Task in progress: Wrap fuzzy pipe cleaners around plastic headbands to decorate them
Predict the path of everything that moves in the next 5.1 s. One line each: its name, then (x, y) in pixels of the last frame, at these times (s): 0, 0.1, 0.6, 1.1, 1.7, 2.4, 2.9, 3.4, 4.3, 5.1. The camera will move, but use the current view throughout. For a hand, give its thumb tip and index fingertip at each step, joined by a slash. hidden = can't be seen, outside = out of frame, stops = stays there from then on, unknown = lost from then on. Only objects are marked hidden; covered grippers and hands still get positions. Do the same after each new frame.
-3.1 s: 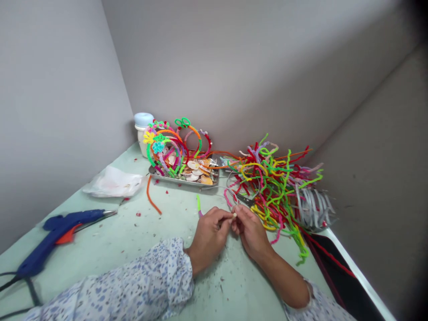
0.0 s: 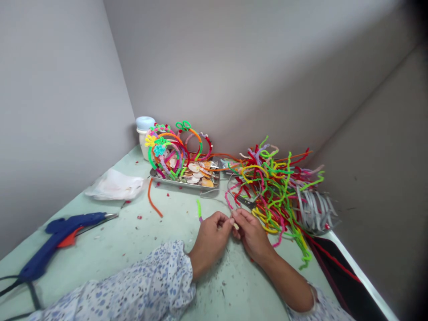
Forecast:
green and purple pipe cleaner: (200, 214) (200, 214) (200, 213) (200, 212) (199, 212) (199, 212) (199, 212) (200, 211) (200, 209) (203, 206)
left hand: (233, 218)/(234, 228) (234, 218)/(234, 228) (234, 218)/(235, 226) (231, 217)/(232, 225) (229, 215)/(231, 224) (228, 216)/(228, 221) (227, 216)/(228, 222) stops

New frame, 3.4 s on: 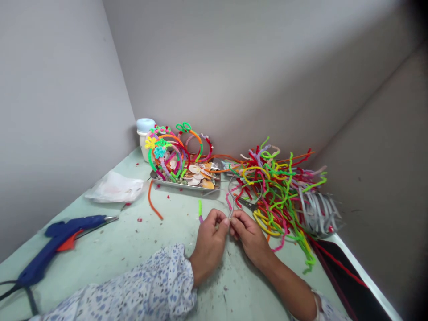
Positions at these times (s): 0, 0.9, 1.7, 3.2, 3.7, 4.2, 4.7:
green and purple pipe cleaner: (201, 214) (201, 212) (203, 209) (208, 207) (209, 206) (211, 204) (211, 202)

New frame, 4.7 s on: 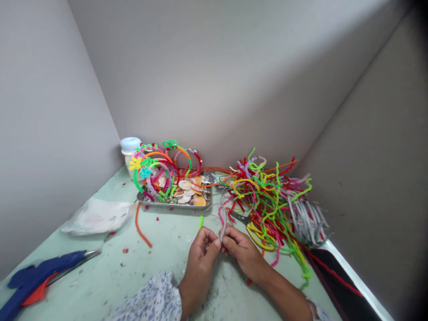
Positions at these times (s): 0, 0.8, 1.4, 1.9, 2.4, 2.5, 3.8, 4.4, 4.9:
green and purple pipe cleaner: (201, 224) (200, 227) (197, 227) (197, 232) stops
right hand: (223, 238)/(222, 246) (223, 238)/(221, 244) (224, 236)/(229, 238) (223, 239)/(225, 245) (224, 238)/(227, 246) (224, 238)/(227, 246) (226, 236)/(224, 241) (227, 236)/(225, 244) (227, 237)/(226, 245)

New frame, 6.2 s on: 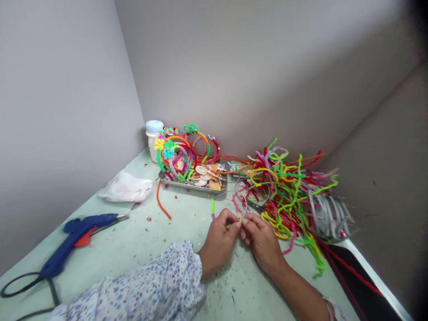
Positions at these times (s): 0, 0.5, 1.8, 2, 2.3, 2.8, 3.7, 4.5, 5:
left hand: (242, 223)/(241, 227) (242, 224)/(242, 228) (243, 224)/(243, 228) (243, 224)/(242, 228) (244, 225)/(242, 228) (242, 224)/(244, 224) (240, 226)/(246, 225) (240, 226)/(249, 228) (241, 226)/(244, 229)
right hand: (243, 218)/(242, 226) (242, 218)/(243, 226) (245, 216)/(245, 223) stops

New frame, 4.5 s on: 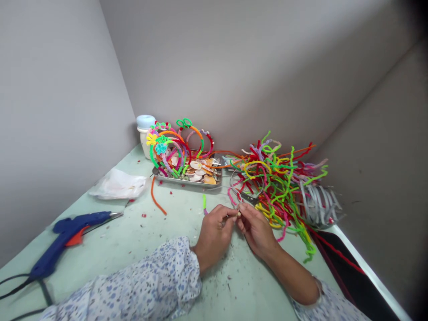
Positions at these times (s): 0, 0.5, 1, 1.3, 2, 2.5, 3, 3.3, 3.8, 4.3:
left hand: (235, 218)/(244, 219) (236, 217)/(238, 221) (234, 219)/(237, 221) (236, 217)/(239, 218) (235, 213)/(237, 217) (235, 214)/(236, 215) (234, 212)/(234, 215) stops
right hand: (242, 206)/(241, 215) (244, 206)/(239, 212) (237, 211)/(236, 210) (237, 211)/(234, 207) (237, 211)/(234, 212) (236, 211)/(236, 215) stops

